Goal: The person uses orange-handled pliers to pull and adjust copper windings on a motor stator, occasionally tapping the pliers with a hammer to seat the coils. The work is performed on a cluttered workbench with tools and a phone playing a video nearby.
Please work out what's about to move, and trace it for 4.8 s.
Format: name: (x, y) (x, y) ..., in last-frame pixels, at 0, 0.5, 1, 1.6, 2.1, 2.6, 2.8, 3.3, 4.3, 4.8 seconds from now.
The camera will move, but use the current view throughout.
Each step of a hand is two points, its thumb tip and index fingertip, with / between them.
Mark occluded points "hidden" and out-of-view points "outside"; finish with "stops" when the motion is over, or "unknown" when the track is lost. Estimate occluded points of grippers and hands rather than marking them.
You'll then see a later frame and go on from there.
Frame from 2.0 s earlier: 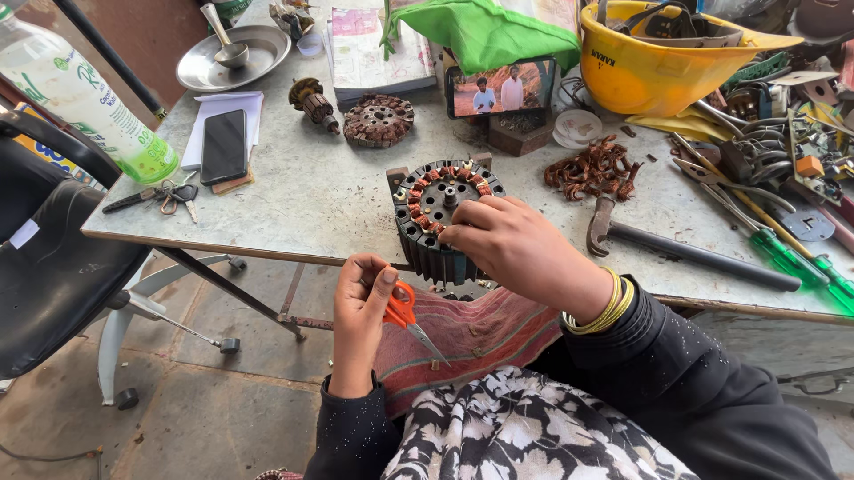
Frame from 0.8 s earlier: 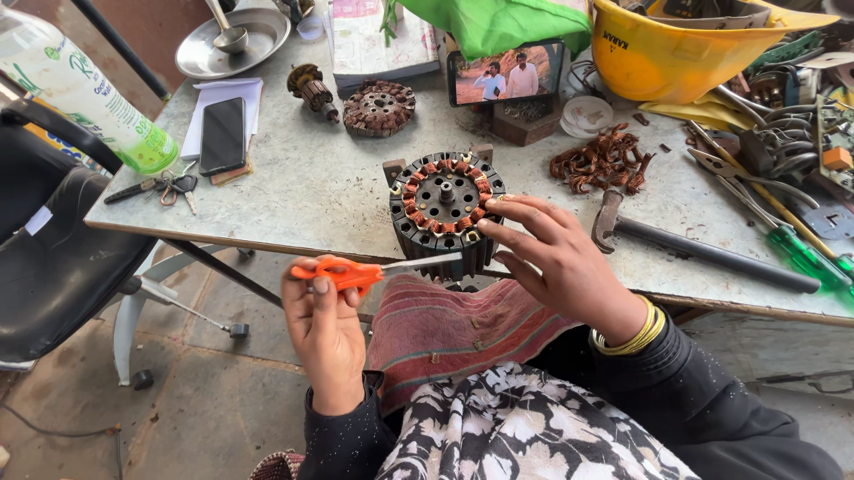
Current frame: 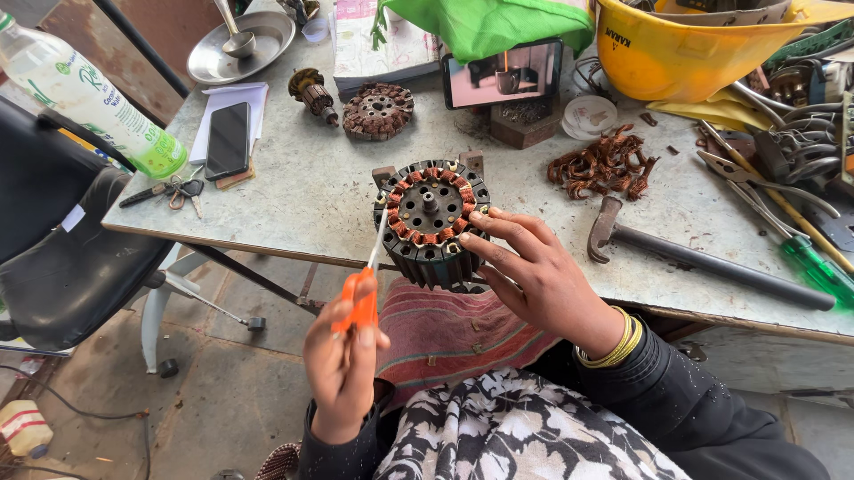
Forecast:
orange-handled scissors: (364, 283) (402, 289) (438, 300) (440, 296) (450, 290) (456, 291) (428, 297) (394, 294) (455, 295) (448, 306)
left hand: (365, 328)/(349, 297) (394, 339)/(391, 305) (433, 351)/(465, 335) (466, 342)/(476, 335) (478, 329)/(474, 326) (486, 329)/(482, 327) (444, 323)/(423, 322) (390, 315)/(383, 302) (494, 350)/(490, 333) (465, 354)/(463, 346)

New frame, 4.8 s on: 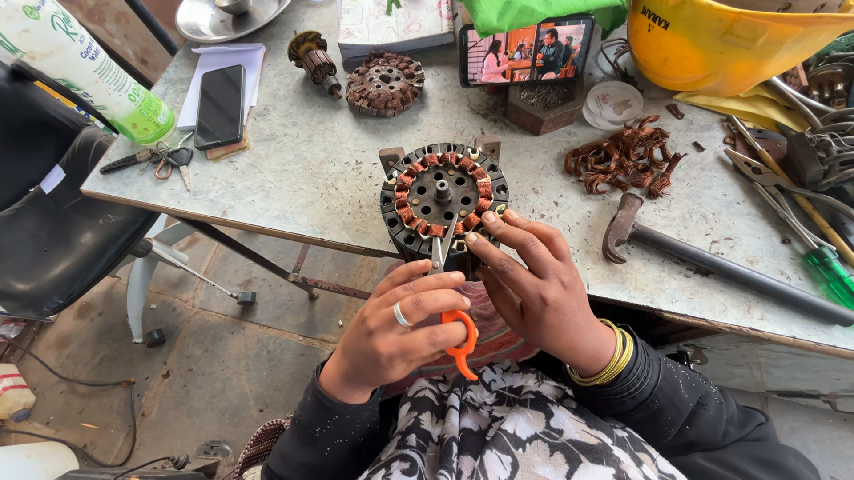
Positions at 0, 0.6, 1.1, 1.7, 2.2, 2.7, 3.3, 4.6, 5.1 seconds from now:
orange-handled scissors: (447, 293) (433, 289) (449, 289) (444, 294) (430, 293) (414, 291) (402, 278) (428, 276) (437, 271)
claw hammer: (695, 260) (695, 260) (695, 260) (695, 260) (695, 260) (695, 260) (695, 260) (705, 246) (718, 195)
left hand: (462, 343)/(461, 335) (461, 329)/(452, 318) (472, 323)/(470, 314) (454, 322)/(450, 324) (450, 312)/(427, 320) (431, 293)/(420, 321) (410, 284)/(396, 306) (378, 321)/(427, 269) (391, 317)/(436, 263)
right hand: (487, 272)/(473, 236) (484, 269)/(473, 232) (487, 268)/(472, 233) (489, 271)/(475, 235) (488, 274)/(475, 237) (485, 275)/(472, 238) (477, 273)/(468, 236) (678, 244)/(691, 223) (699, 219)/(716, 192)

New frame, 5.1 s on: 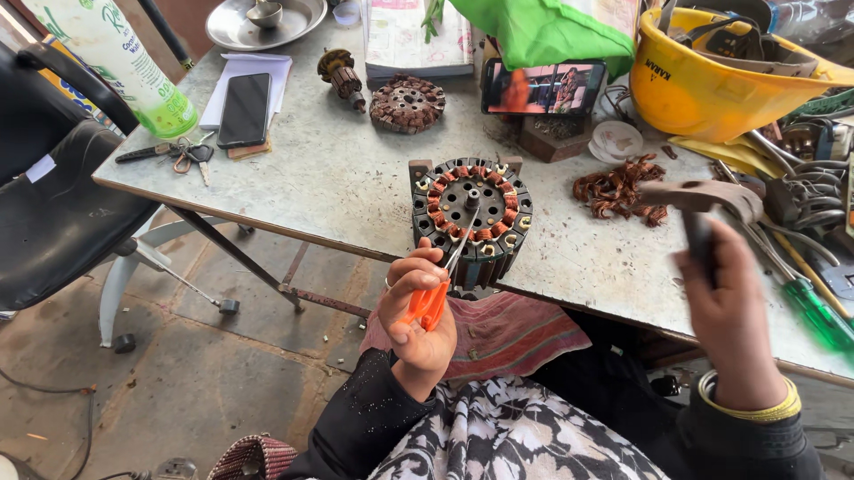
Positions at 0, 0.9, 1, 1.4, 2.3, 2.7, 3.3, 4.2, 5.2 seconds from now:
orange-handled scissors: (438, 287) (447, 281) (447, 280) (448, 276) (433, 276) (432, 282) (423, 288) (399, 286) (404, 264)
claw hammer: (699, 233) (520, 234) (520, 233) (521, 235) (530, 224) (523, 234) (669, 269) (741, 301) (741, 301)
left hand: (391, 329)/(437, 279) (410, 323)/(451, 274) (411, 323)/(453, 271) (418, 336)/(451, 300) (400, 318)/(434, 307) (404, 341)/(437, 310) (383, 319)/(393, 305) (371, 303)/(376, 284) (394, 294)/(388, 277)
right hand: (679, 256)/(695, 231) (530, 262)/(509, 205) (529, 263)/(512, 207) (530, 263)/(519, 213) (544, 258)/(530, 203) (533, 263)/(515, 208) (658, 291)/(669, 252) (562, 285)/(575, 233) (444, 270)/(458, 215)

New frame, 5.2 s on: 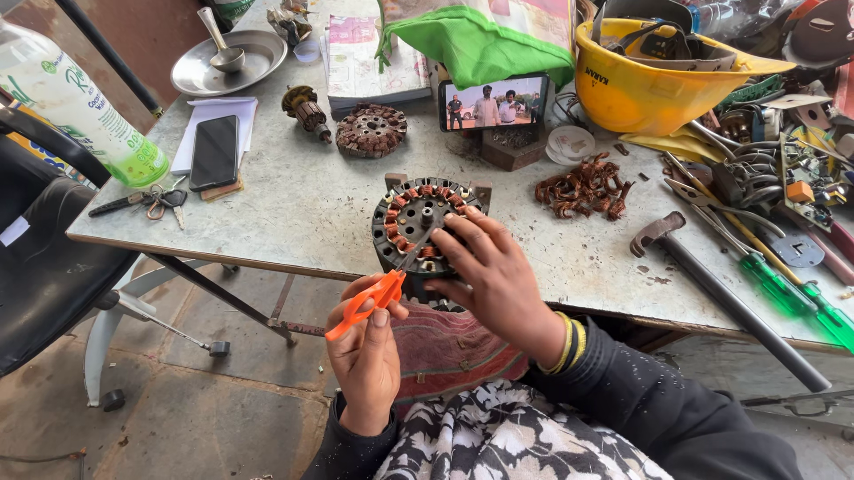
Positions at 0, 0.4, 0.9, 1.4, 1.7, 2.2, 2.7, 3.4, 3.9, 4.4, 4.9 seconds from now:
orange-handled scissors: (388, 284) (387, 291) (395, 291) (381, 291) (379, 301) (378, 294) (400, 312) (315, 333) (321, 325) (326, 323) (330, 320)
left hand: (381, 315)/(373, 299) (380, 327)/(374, 293) (397, 314)/(401, 302) (379, 309)/(365, 298) (384, 313)/(373, 296) (377, 318)/(364, 286) (403, 338)/(396, 321) (297, 356)/(300, 332) (300, 345)/(305, 322) (307, 344)/(311, 320) (308, 342)/(313, 320)

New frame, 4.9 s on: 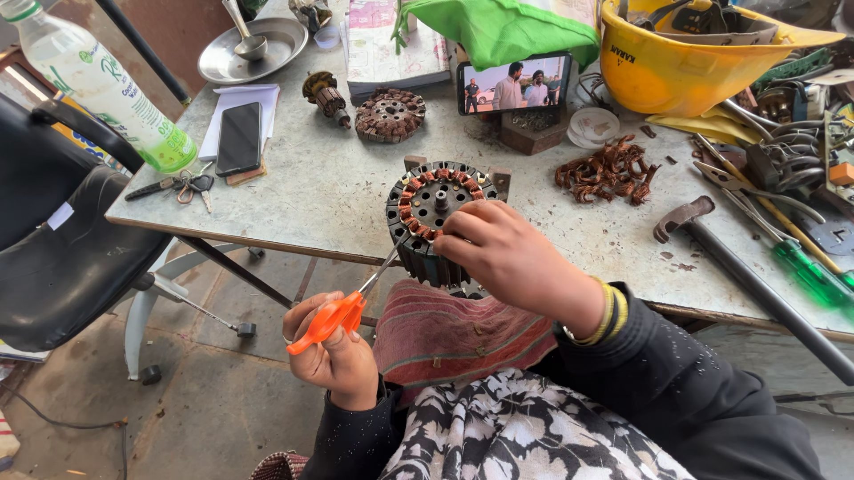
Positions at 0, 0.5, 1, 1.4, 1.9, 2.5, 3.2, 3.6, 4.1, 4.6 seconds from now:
orange-handled scissors: (350, 304) (354, 302) (353, 302) (368, 306) (385, 303) (434, 308) (433, 305) (442, 299) (444, 297) (452, 295)
left hand: (328, 324)/(333, 303) (335, 321)/(339, 300) (333, 322)/(339, 299) (352, 328)/(354, 307) (371, 321)/(373, 300) (440, 322)/(437, 320) (438, 317)/(442, 319) (450, 315)/(464, 315) (472, 329)/(463, 307) (480, 330)/(487, 327)
right hand: (459, 259)/(437, 243) (461, 261)/(437, 245) (468, 234)/(456, 217) (478, 262)/(480, 249) (479, 264)/(465, 224) (469, 271)/(452, 229) (467, 271)/(453, 228) (464, 274)/(454, 227) (458, 260)/(459, 228) (458, 259)/(460, 230)

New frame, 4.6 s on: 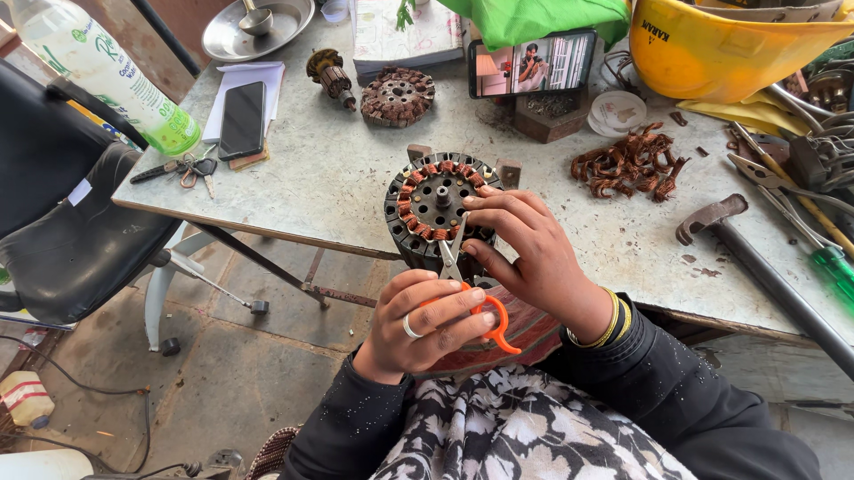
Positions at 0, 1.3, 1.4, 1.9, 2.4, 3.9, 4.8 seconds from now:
orange-handled scissors: (459, 285) (444, 301) (444, 302) (449, 299) (438, 292) (418, 289) (411, 283)
left hand: (487, 322)/(493, 320) (455, 316)/(453, 322) (461, 322)/(453, 322) (465, 353)/(450, 322) (447, 334)/(433, 309) (408, 315)/(411, 299) (387, 312)/(403, 299)
right hand: (467, 248)/(470, 219) (479, 255)/(479, 224) (479, 256)/(479, 227) (473, 272)/(470, 220) (467, 267)/(461, 211) (451, 271)/(448, 214) (446, 268)/(435, 212)

